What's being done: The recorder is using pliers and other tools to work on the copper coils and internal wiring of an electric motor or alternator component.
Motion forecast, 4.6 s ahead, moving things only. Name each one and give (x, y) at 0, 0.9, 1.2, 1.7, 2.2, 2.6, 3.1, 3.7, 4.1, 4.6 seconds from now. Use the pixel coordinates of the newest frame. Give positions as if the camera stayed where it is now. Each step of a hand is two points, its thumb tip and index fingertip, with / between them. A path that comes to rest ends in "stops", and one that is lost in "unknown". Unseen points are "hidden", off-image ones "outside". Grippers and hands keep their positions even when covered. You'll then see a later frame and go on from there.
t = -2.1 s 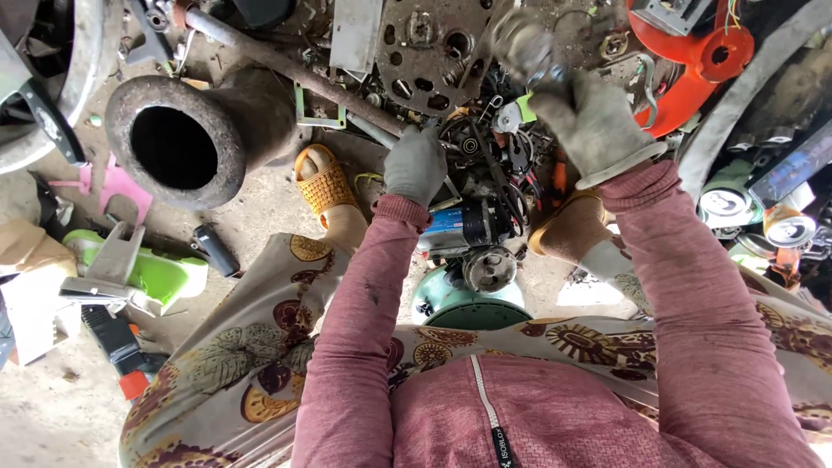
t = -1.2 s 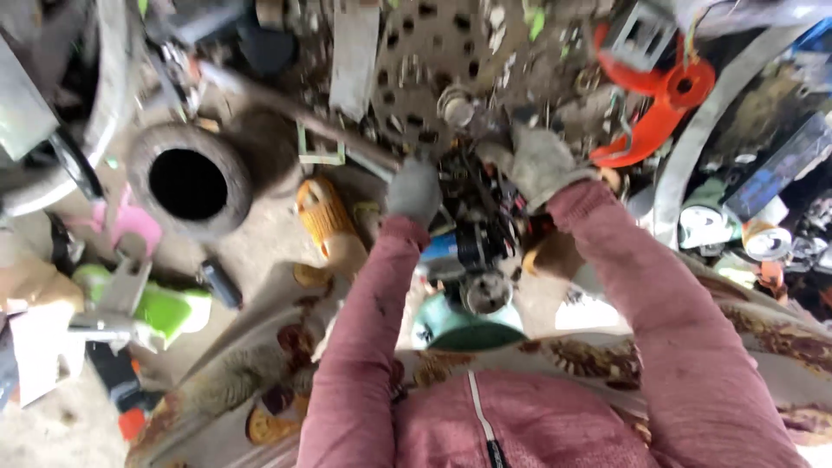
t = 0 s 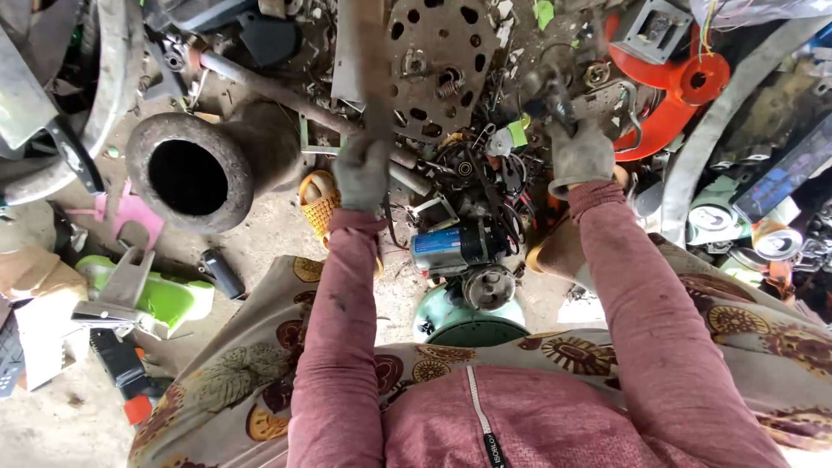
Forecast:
hammer with dark handle: (556, 107) (615, 151) (662, 187) stops
rusty machete blade: (374, 78) (355, 71) stops
small motor part with copper coil: hidden (539, 149) (659, 235) (725, 386) (651, 366) (600, 348) (575, 339) (569, 339) (575, 346) (587, 359)
left hand: (377, 143)/(384, 141) (481, 169)/(483, 110) (600, 256)/(599, 204) (669, 410)/(734, 382) (639, 392)/(686, 371) (617, 388)/(587, 356) (595, 384)/(564, 357) (576, 379)/(559, 362) (584, 379)/(556, 368) (541, 358)/(525, 363)
right hand: (552, 123)/(571, 128) (584, 122)/(524, 119) (758, 309)/(670, 207) (623, 402)/(736, 317) (599, 366)/(653, 279) (596, 350)/(574, 280) (543, 369)/(559, 305) (555, 372)/(580, 317) (573, 369)/(583, 325) (582, 437)/(570, 327)

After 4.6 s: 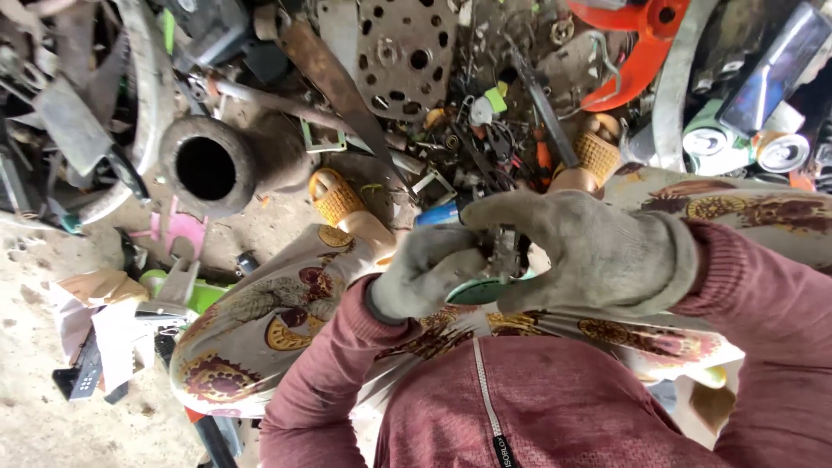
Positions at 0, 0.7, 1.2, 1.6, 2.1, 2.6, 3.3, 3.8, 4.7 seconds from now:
small motor part with copper coil: (504, 252) (493, 238) (475, 240) (458, 254) (387, 253) (394, 211) (401, 280) (393, 257) (361, 176)
left hand: (471, 262)/(470, 278) (453, 259)/(484, 246) (436, 252)/(449, 277) (465, 266)/(448, 258) (365, 237)/(368, 201) (304, 215)/(350, 184) (372, 318)/(384, 290) (371, 264)/(384, 249) (354, 192)/(342, 151)
right hand: (505, 312)/(469, 217) (478, 288)/(478, 191) (496, 326)/(456, 194) (485, 264)/(436, 235) (417, 274)/(392, 281) (411, 231)/(367, 236) (426, 290)/(378, 251) (395, 250)/(376, 224) (494, 159)/(493, 146)

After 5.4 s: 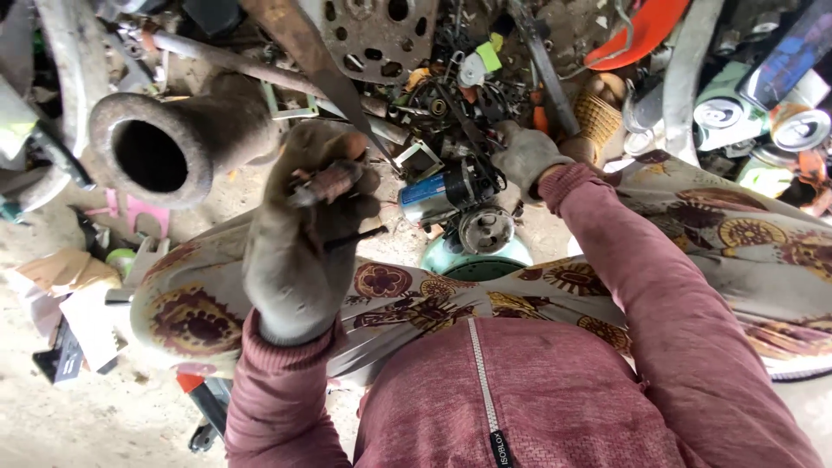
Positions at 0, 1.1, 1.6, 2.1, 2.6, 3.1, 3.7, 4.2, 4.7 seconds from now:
small motor part with copper coil: (328, 182) (276, 241) (291, 239) (282, 246) (273, 246) (284, 211) (291, 207) (240, 265) (243, 280)
large metal scissors: (471, 133) (444, 246) (428, 274) (406, 298) (410, 313) (407, 319) (401, 308) (383, 299) (396, 307)
left hand: (260, 210)/(318, 138) (204, 266)/(271, 177) (221, 252)/(302, 191) (250, 255)/(271, 231) (190, 240)/(241, 198) (220, 195)/(233, 141) (236, 204)/(222, 162) (169, 231)/(191, 155) (120, 288)/(267, 231)
right hand: (492, 160)/(499, 130) (481, 315)/(448, 252) (488, 364)/(431, 283) (469, 387)/(403, 311) (479, 377)/(403, 343) (478, 394)/(406, 360) (473, 353)/(391, 384) (409, 366)/(373, 320) (459, 362)/(402, 354)

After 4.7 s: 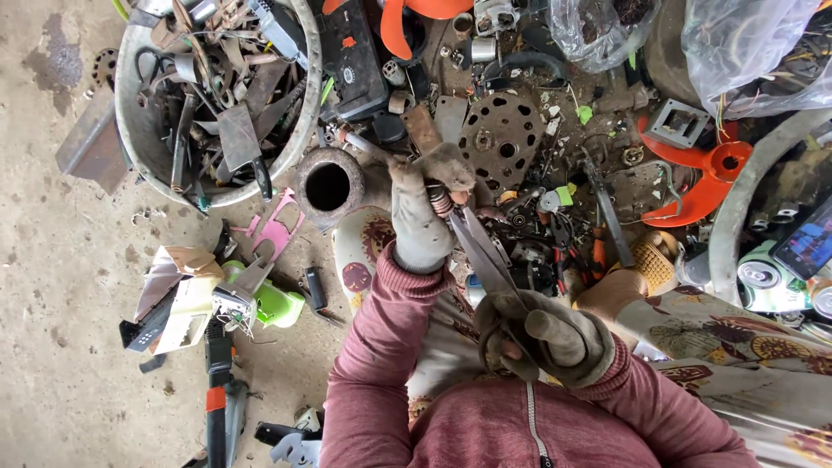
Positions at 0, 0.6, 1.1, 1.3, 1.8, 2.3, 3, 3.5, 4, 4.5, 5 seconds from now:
small motor part with copper coil: (441, 200) (445, 194) (446, 190) (466, 178) (469, 171) (472, 178) (477, 189) (477, 166) (485, 171) (472, 181) (438, 157)
large metal scissors: (498, 282) (490, 276) (497, 264) (526, 245) (531, 259) (524, 267) (517, 278) (514, 265) (505, 264) (509, 251) (526, 260)
left hand: (395, 173)/(458, 183) (417, 167)/(447, 162) (419, 164)/(452, 162) (432, 173)/(453, 143) (448, 184)/(445, 158) (458, 191)/(436, 137) (460, 188)/(427, 132) (457, 178)/(437, 130) (462, 179)/(444, 135) (454, 172)/(448, 118) (404, 157)/(434, 117)
right hand: (547, 316)/(484, 332) (495, 316)/(473, 292) (499, 300)/(490, 269) (544, 293)/(510, 271) (563, 309)/(515, 288) (568, 298)/(498, 301) (573, 295)/(491, 317) (560, 285)/(504, 279) (551, 273)/(496, 273) (516, 273)/(489, 273) (558, 312)/(513, 299)

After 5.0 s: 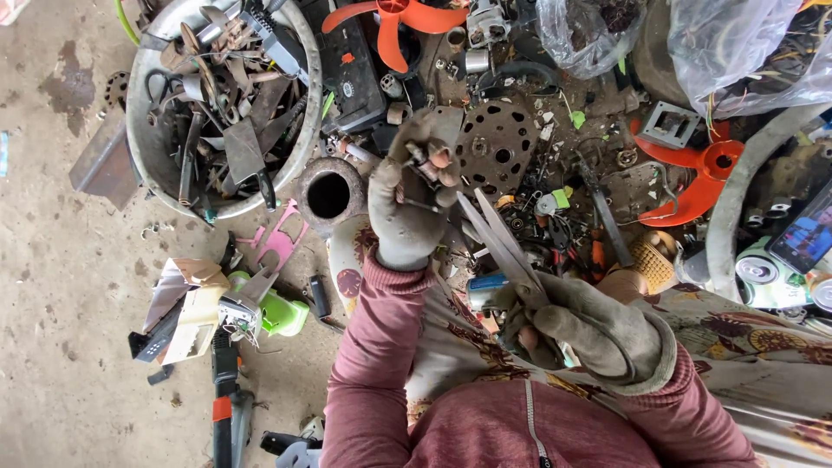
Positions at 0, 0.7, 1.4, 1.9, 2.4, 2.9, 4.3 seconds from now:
small motor part with copper coil: (426, 166) (441, 184) (445, 200) (447, 192) (457, 205) (464, 198) (459, 204)
large metal scissors: (516, 264) (505, 265) (498, 270) (498, 267) (501, 279) (507, 267) (502, 274)
left hand: (393, 167)/(421, 128) (422, 208)/(453, 155) (436, 225)/(455, 160) (444, 202)/(447, 157) (447, 193)/(478, 190) (444, 204)/(476, 178) (455, 204)/(468, 177)
right hand: (547, 313)/(505, 302) (535, 312)/(502, 300) (510, 302)/(498, 296) (495, 324)/(482, 308) (517, 336)/(504, 344) (506, 326)/(494, 324) (495, 321)/(487, 308)

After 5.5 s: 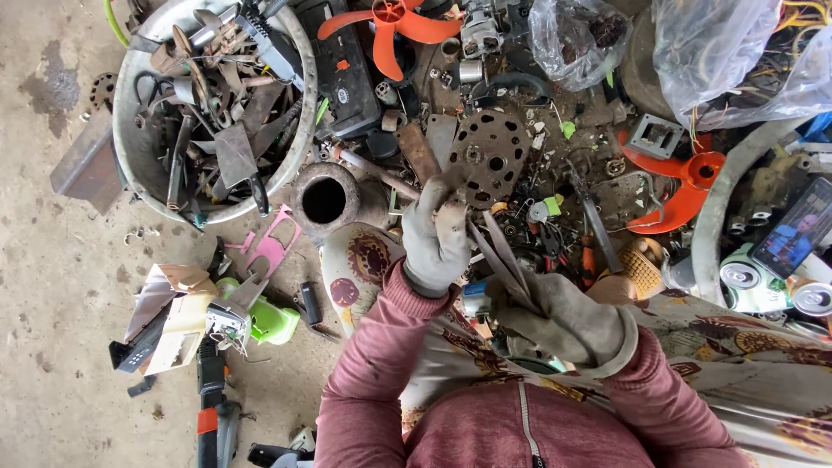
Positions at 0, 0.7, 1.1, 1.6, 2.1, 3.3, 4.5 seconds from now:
large metal scissors: (511, 274) (515, 264) (525, 257) (515, 269) (497, 275) (506, 244) (492, 282)
left hand: (452, 207)/(467, 173) (454, 216)/(458, 188) (463, 230)/(464, 189) (452, 221)/(450, 181) (431, 202)/(475, 194) (439, 208)/(423, 184) (438, 210)/(465, 197)
right hand: (501, 325)/(488, 309) (504, 302)/(512, 281) (521, 278)/(531, 229) (503, 305)/(508, 282) (488, 312)/(488, 292) (493, 259)/(517, 222) (504, 339)/(491, 344)

